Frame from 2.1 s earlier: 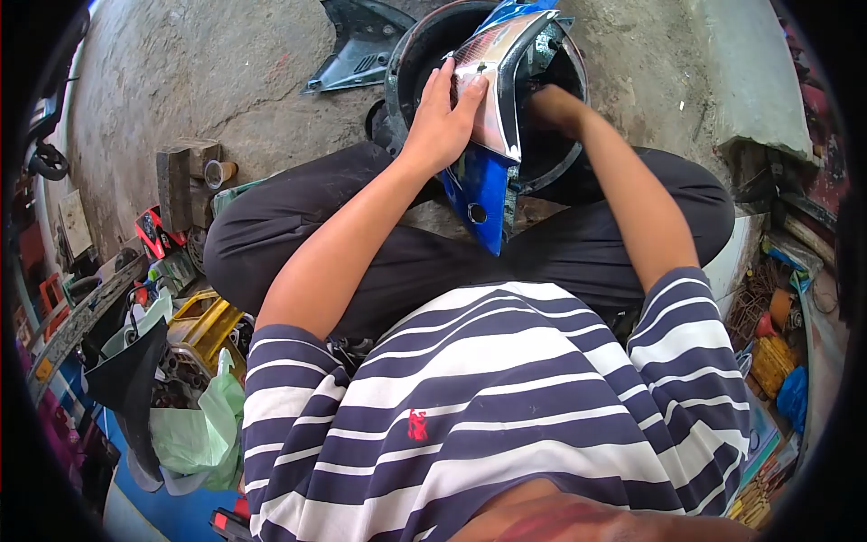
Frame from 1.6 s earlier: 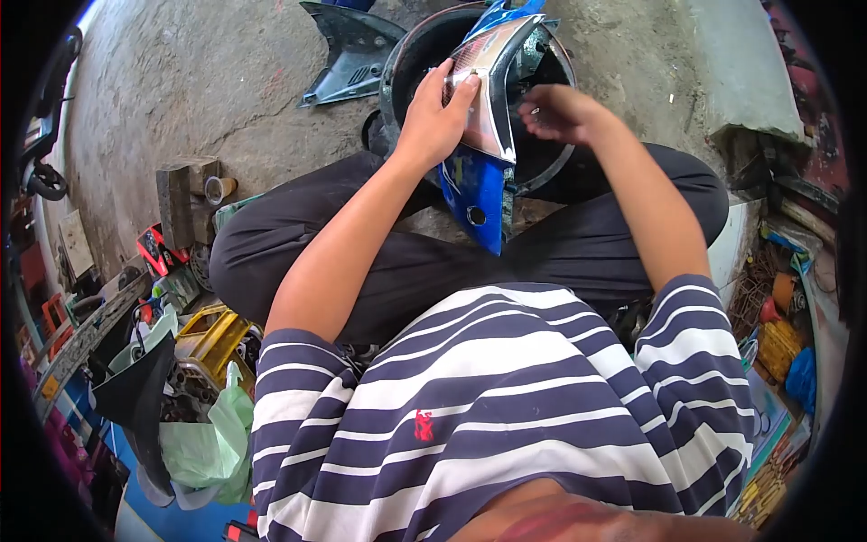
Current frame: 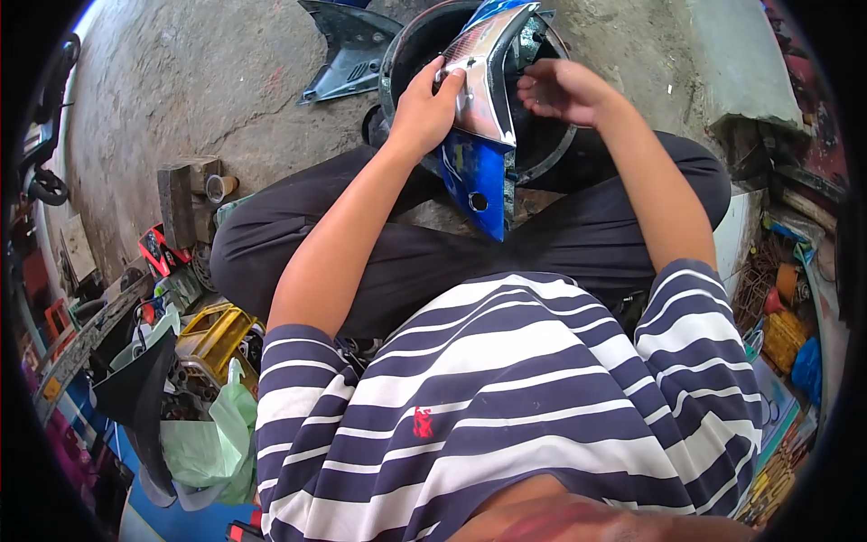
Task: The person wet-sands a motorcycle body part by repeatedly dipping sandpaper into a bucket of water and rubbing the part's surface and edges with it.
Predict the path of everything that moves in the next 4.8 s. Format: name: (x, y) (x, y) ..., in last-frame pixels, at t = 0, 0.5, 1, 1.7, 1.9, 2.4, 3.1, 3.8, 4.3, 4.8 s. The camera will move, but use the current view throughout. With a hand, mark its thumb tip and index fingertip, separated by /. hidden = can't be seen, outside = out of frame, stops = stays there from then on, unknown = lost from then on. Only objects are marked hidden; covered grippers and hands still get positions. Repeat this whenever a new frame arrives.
left hand: (457, 71)/(439, 62) (464, 77)/(432, 64) (459, 74)/(428, 68) (468, 76)/(437, 65) (475, 79)/(434, 65) (463, 76)/(429, 66) (457, 72)/(437, 61) (463, 71)/(448, 49) (463, 71)/(450, 47) (477, 75)/(473, 44)
right hand: (524, 66)/(518, 79) (502, 59)/(497, 82) (495, 113)/(494, 120) (521, 75)/(514, 107) (517, 70)/(506, 97) (516, 108)/(516, 115) (538, 29)/(532, 54) (520, 107)/(515, 117) (511, 94)/(509, 109) outside/(517, 7)

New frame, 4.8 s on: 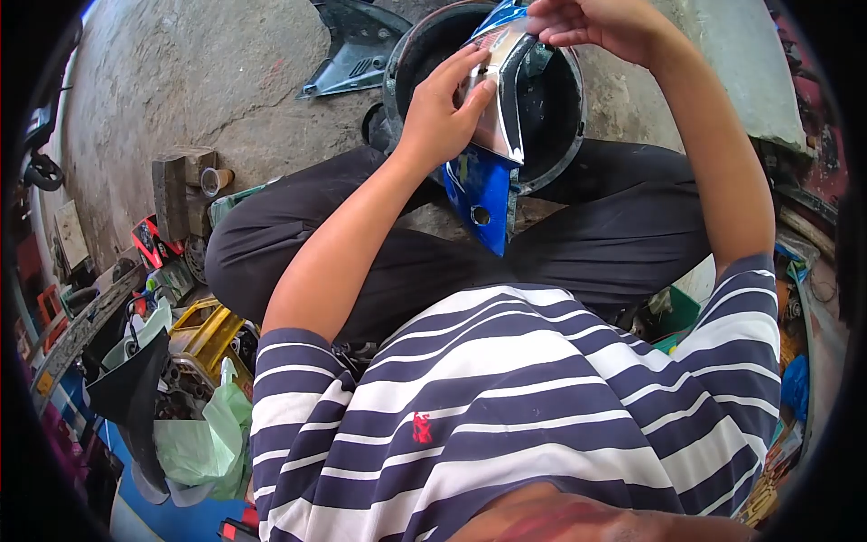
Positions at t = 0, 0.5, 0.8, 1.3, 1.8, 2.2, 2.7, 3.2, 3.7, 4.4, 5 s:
left hand: (488, 85)/(485, 51) (473, 77)/(445, 59) unknown
right hand: outside/(533, 15) (543, 63)/(530, 79) (483, 109)/(476, 115) (560, 54)/(554, 76) (536, 73)/(524, 90) (504, 119)/(500, 127) (543, 73)/(537, 94) (534, 82)/(522, 110) (494, 101)/(494, 109) (555, 46)/(543, 70) (524, 109)/(513, 111)

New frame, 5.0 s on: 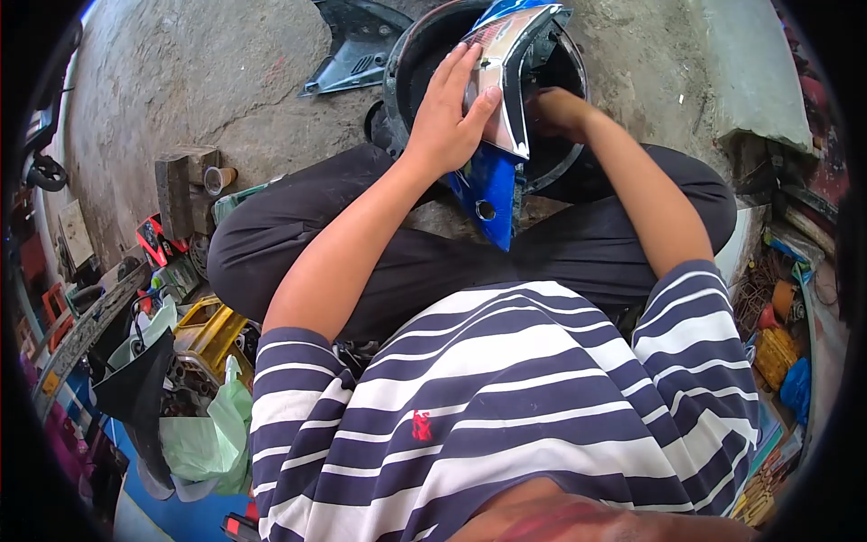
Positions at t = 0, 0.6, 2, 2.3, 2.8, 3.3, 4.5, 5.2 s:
blue and chrome motorcycle fairing: (493, 88) (497, 87) (485, 84) (467, 89) (465, 88) (467, 71) (463, 40) (463, 40)
left hand: (497, 94)/(475, 46) (489, 85)/(471, 46) (469, 74)/(390, 27) (482, 71)/outside (524, 126)/(526, 56) (505, 116)/(531, 51) outside (471, 2)/outside
right hand: (527, 107)/(516, 108) (531, 84)/(528, 101) (569, 41)/(560, 33) (545, 42)/(532, 33) (571, 29)/(550, 33) (598, 31)/(590, 33) (537, 48)/(541, 48) (532, 42)/(529, 42)

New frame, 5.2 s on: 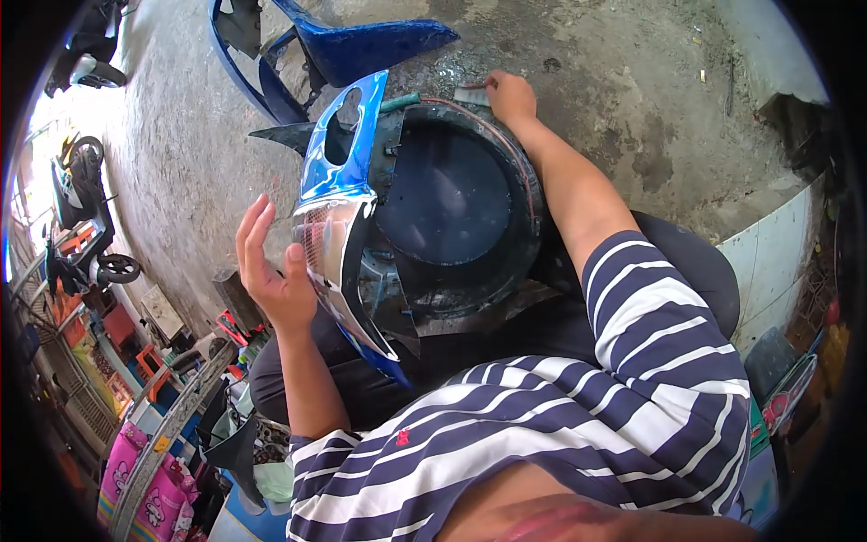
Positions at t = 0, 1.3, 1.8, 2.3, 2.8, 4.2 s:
blue and chrome motorcycle fairing: (336, 233) (346, 260) (350, 252) (350, 251) (354, 250) (358, 253)
small piece of sandpaper: (471, 95) (377, 236) (372, 246) (379, 233) (387, 213) (386, 210)
left hand: (298, 240)/(267, 203) (348, 290)/(321, 260) (352, 289)/(329, 256) (356, 289)/(332, 253) (369, 290)/(346, 258) (374, 292)/(351, 260)
right hand: (488, 85)/(488, 83) (412, 242)/(378, 249) (394, 247)/(355, 250) (404, 230)/(361, 228) (419, 218)/(377, 213) (409, 216)/(374, 213)

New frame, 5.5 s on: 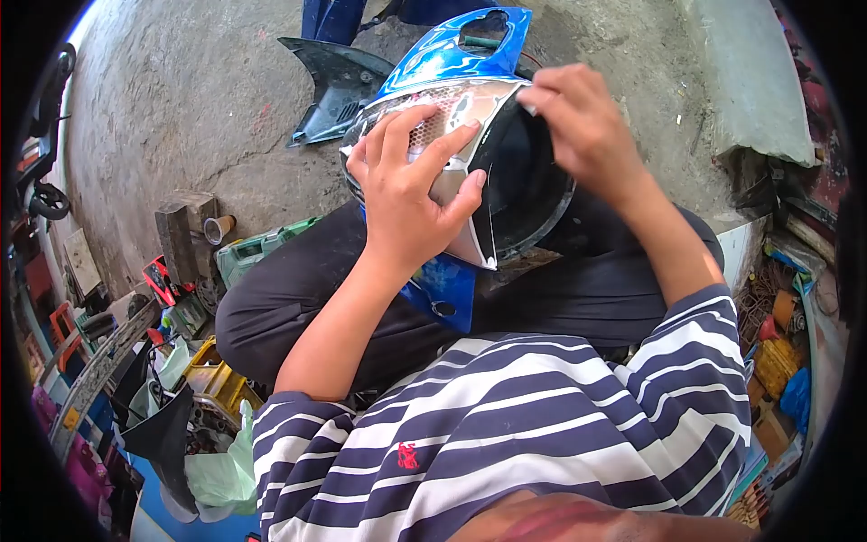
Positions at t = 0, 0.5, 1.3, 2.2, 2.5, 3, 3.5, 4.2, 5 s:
right hand: (546, 125)/(521, 102) (544, 122)/(525, 103) (538, 120)/(515, 102) (551, 114)/(533, 97) (551, 107)/(532, 90) (550, 114)/(533, 96) stops

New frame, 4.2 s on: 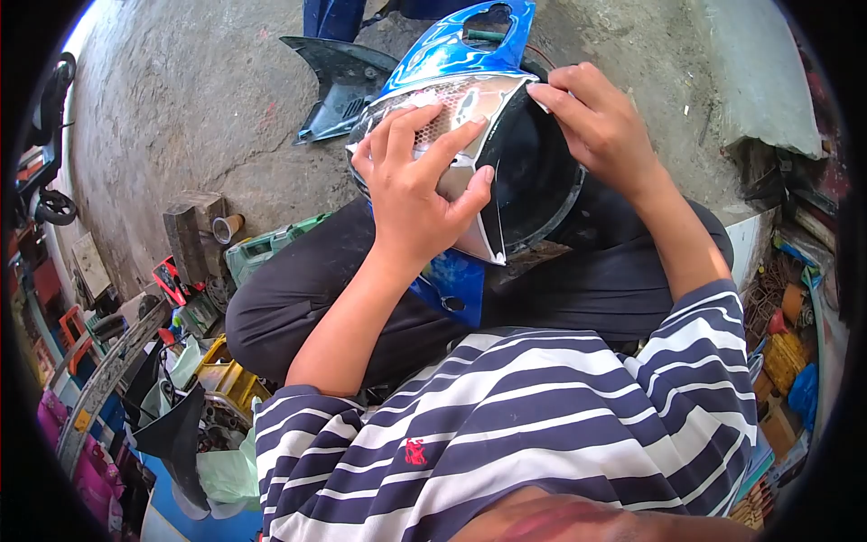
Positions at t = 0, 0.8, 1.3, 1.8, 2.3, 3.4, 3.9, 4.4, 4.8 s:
right hand: (556, 111)/(535, 91) (552, 106)/(533, 85) (550, 99)/(538, 82) (549, 104)/(536, 87) (541, 108)/(529, 94) (555, 93)/(544, 77) (553, 96)/(540, 79) (539, 108)/(526, 95) (546, 96)/(537, 80)

